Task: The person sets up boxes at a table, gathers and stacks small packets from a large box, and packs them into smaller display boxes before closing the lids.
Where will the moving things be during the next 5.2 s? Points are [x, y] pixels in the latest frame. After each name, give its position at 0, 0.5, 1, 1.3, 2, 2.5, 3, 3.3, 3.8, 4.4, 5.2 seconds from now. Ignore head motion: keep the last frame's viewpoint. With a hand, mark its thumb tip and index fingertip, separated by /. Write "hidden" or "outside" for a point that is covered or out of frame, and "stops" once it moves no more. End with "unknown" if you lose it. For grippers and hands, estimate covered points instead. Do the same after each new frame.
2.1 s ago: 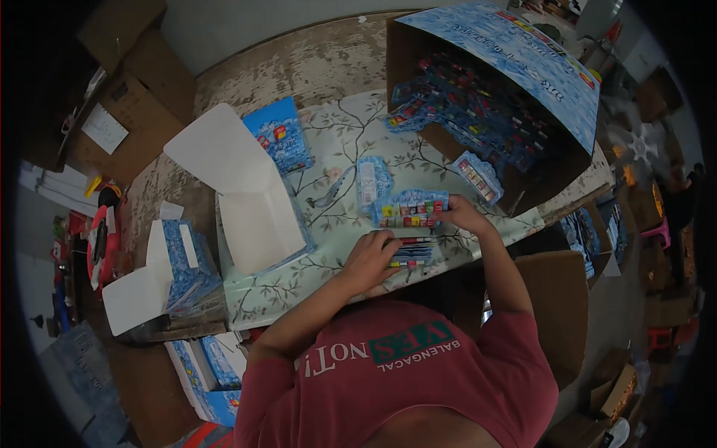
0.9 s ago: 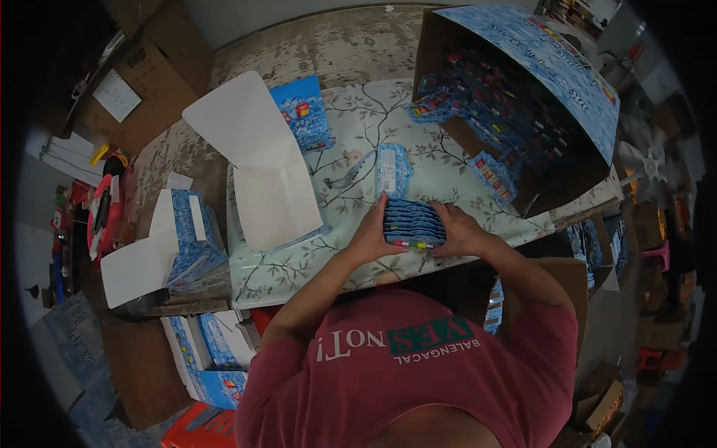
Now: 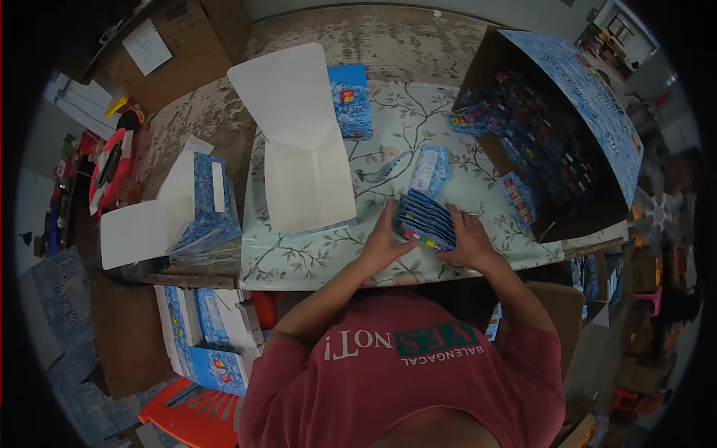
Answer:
stack of blue packets: [427, 221] [429, 193] [306, 203] [314, 200] [299, 203] stops
stack of blue packets: hidden hidden hidden hidden hidden [481, 109] [479, 133] [460, 183] [432, 216] [416, 233] [428, 208]
left hand: [411, 241]/[389, 200] [338, 228]/[314, 204] [272, 214]/[275, 207] [273, 211]/[274, 202] [256, 205]/[242, 196] [395, 236]/[394, 212] [395, 237]/[393, 212] [406, 220]/[385, 187] [418, 249]/[409, 196] [407, 251]/[396, 193] [417, 221]/[399, 168]
right hand: [444, 253]/[452, 206] [428, 228]/[443, 189] [330, 217]/[319, 181] [279, 181]/[293, 168] [495, 131]/[488, 132] [502, 114]/[498, 115] [497, 140]/[495, 142] [478, 190]/[476, 184] [448, 242]/[455, 205] [431, 229]/[429, 216] [446, 191]/[447, 188]

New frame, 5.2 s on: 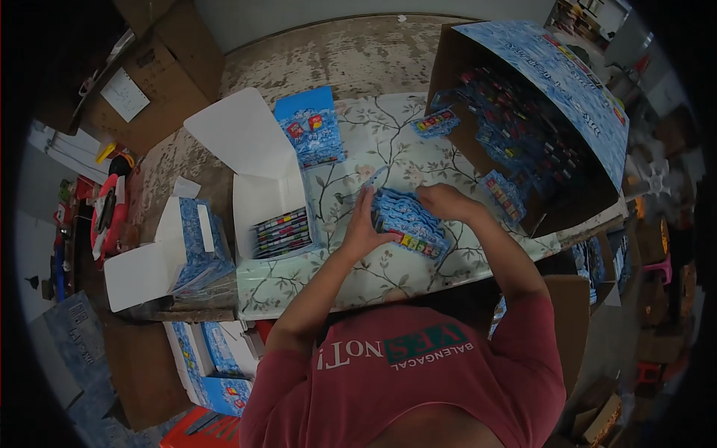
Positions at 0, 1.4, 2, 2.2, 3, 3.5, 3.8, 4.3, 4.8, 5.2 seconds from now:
open display box with white lid: [273, 211] [277, 203] [309, 205] [303, 203] stops
stack of blue packets: [408, 222] [279, 208] [308, 198] stops
bunch of blue packets: hidden hidden hidden hidden [465, 97] [456, 177] [439, 207] [442, 212] [420, 233] [417, 245]
left hand: [398, 237]/[372, 187] [244, 240]/[238, 231] [280, 241]/[273, 227] [296, 253]/[283, 233] [386, 257]/[392, 241] [386, 237]/[369, 211] [402, 238]/[384, 204] [423, 237]/[405, 202] [396, 237]/[392, 224] [390, 229]/[377, 202]
right hand: [424, 202]/[425, 199] [251, 195]/[272, 183] [301, 173]/[310, 167] [426, 118]/[420, 121] [473, 93]/[472, 92] [468, 196]/[467, 191] [460, 225]/[460, 214] [467, 219]/[471, 214] [488, 191]/[487, 188] [450, 245]/[449, 238]

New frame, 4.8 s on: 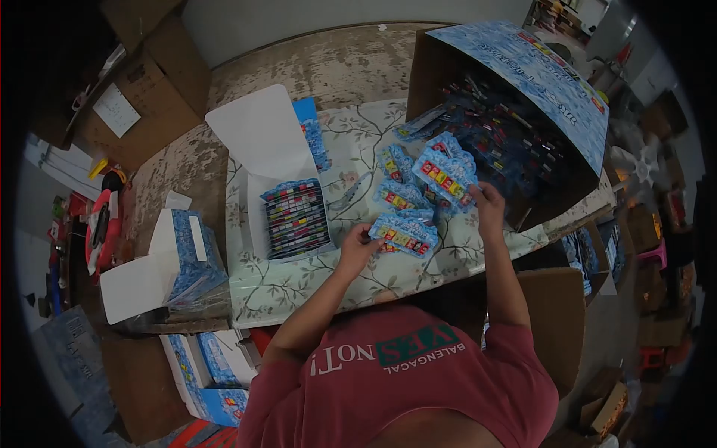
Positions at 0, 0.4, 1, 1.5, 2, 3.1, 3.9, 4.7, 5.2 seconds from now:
open display box with white lid: [288, 211] [288, 211] [288, 211] [288, 211] [288, 211] [286, 201] [305, 233] stops
bunch of blue packets: [406, 234] [402, 245] [404, 245] [402, 248] [394, 256] [279, 183] [279, 183] [309, 218] [309, 220]
left hand: [382, 239]/[377, 227] [374, 230]/[361, 206] [392, 261]/[370, 224] [376, 244]/[372, 232] [380, 275]/[368, 241] [251, 216]/[247, 215] [265, 247]/[259, 259] [321, 213]/[301, 213] [321, 211]/[304, 211]
right hand: [470, 188]/[468, 186] [435, 244]/[434, 236] [423, 239]/[421, 239] [426, 264]/[424, 259] [415, 269]/[413, 240] [313, 181]/[325, 178] [338, 210]/[351, 215] [412, 246]/[411, 222] [415, 239]/[421, 231]

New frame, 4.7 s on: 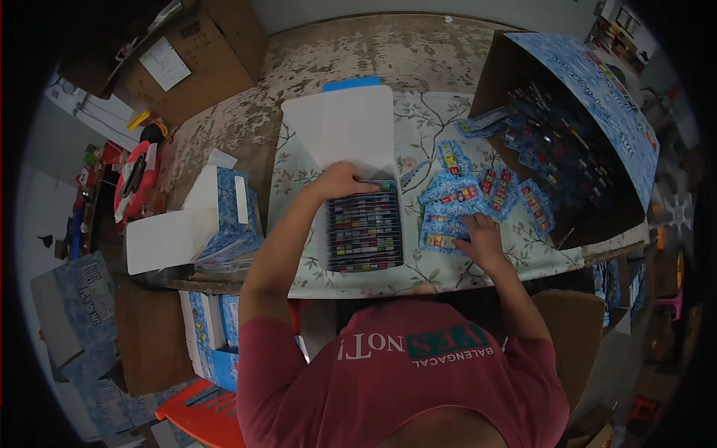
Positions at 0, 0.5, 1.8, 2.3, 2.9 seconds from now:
left hand: [377, 194]/[355, 191] [379, 193]/[358, 189] [344, 195]/[317, 184] [399, 179]/[398, 185] [331, 229]/[326, 214]
right hand: [460, 243]/[464, 219] [466, 237]/[474, 230] [386, 184]/[398, 170] [406, 189]/[402, 184] [384, 231]/[398, 202]

